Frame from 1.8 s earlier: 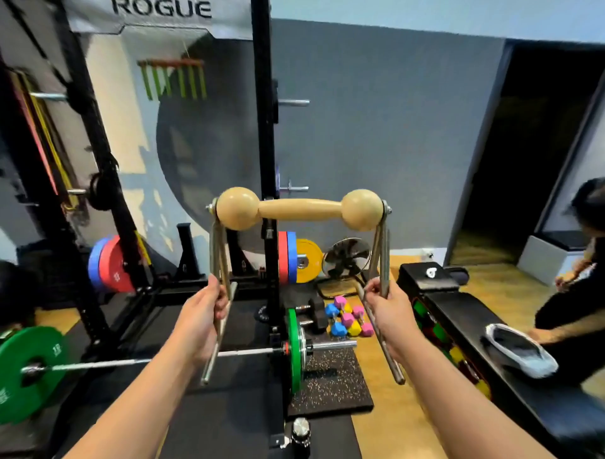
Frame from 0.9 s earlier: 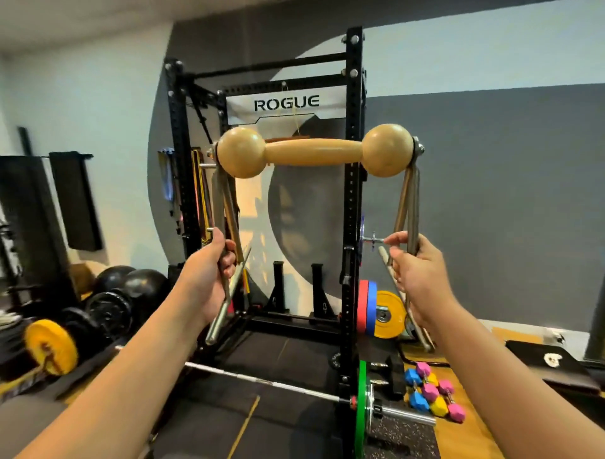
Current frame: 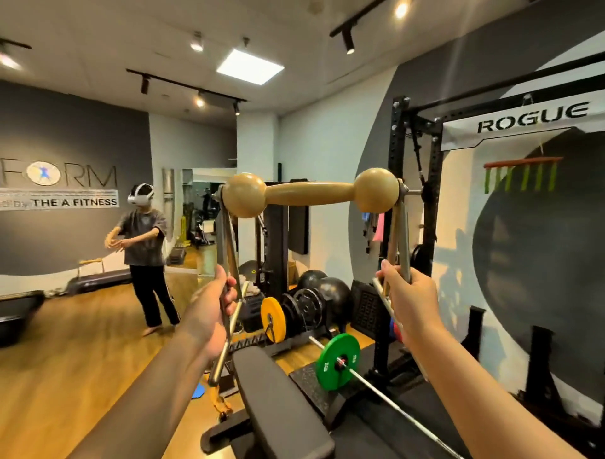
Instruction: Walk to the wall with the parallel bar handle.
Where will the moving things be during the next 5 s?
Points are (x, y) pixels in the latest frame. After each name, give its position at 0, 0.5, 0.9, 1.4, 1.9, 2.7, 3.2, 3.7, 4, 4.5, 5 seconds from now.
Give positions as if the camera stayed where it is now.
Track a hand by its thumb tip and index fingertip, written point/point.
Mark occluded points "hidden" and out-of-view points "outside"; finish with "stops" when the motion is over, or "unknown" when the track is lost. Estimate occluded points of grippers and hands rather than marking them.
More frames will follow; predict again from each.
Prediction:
wooden parallel bar handle with metal legs: (310, 194) (185, 190) (159, 187) (133, 180) (119, 178) (123, 185) (111, 185) (112, 189) (113, 191) (111, 192) (115, 194)
left hand: (219, 266)/(234, 285) (94, 246)/(107, 262) (79, 233)/(92, 246) (70, 218)/(78, 228) (68, 205)/(74, 216) (90, 204)/(93, 212) (80, 201)/(83, 208) (87, 204)/(90, 209) (90, 204)/(92, 210) (91, 203)/(93, 208) (97, 204)/(100, 209)
right hand: (384, 261)/(377, 276) (245, 249)/(243, 262) (207, 239)/(208, 248) (178, 222)/(181, 227) (158, 213)/(160, 217) (149, 208)/(150, 212) (135, 207)/(134, 210) stops

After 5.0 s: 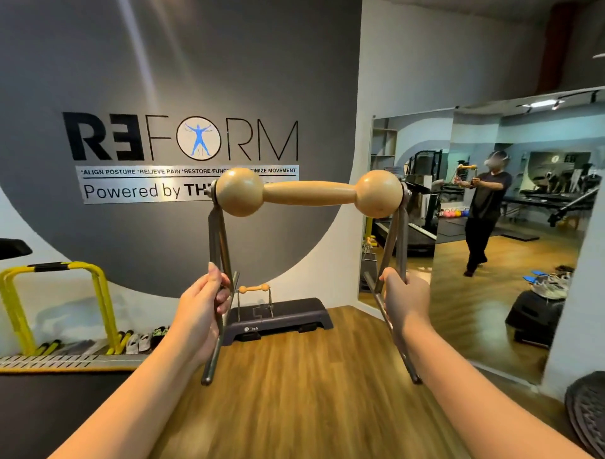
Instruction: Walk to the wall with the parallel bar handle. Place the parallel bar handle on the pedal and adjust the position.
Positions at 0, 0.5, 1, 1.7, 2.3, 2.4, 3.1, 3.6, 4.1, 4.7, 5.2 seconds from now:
wooden parallel bar handle with metal legs: (309, 193) (308, 193) (304, 181) (302, 189) (299, 195) (299, 199) (297, 230) (294, 258) (301, 278) (299, 291) (299, 295)
left hand: (216, 264)/(231, 284) (259, 231)/(267, 242) (265, 206)/(270, 215) (275, 203)/(280, 210) (274, 207)/(277, 208) (276, 212)/(277, 211) (280, 238)/(282, 237) (281, 263)/(281, 265) (283, 284)/(285, 284) (281, 296)/(283, 296) (281, 299)/(282, 300)
right hand: (385, 272)/(387, 287) (353, 234)/(351, 242) (332, 212)/(331, 215) (325, 208)/(324, 212) (315, 210)/(316, 211) (315, 213)/(315, 213) (312, 236)/(312, 238) (311, 265)/(311, 264) (314, 282)/(313, 282) (311, 295)/(311, 294) (311, 297)/(310, 296)

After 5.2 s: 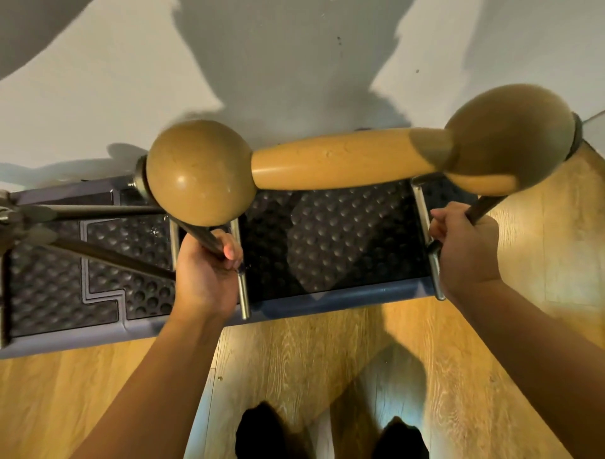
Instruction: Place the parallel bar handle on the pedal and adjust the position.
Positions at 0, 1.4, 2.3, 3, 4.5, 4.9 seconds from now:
wooden parallel bar handle with metal legs: (350, 159) (352, 180) (352, 180) (352, 180) (353, 167) (352, 168)
wooden parallel bar handle with metal legs: (14, 227) (14, 227) (14, 227) (14, 227) (26, 237) (53, 247)
right hand: (437, 211)/(439, 232) (327, 229)/(345, 209) (175, 324)/(167, 63) (281, 244)/(274, 102) (322, 205)/(311, 194) (316, 214)/(310, 201)

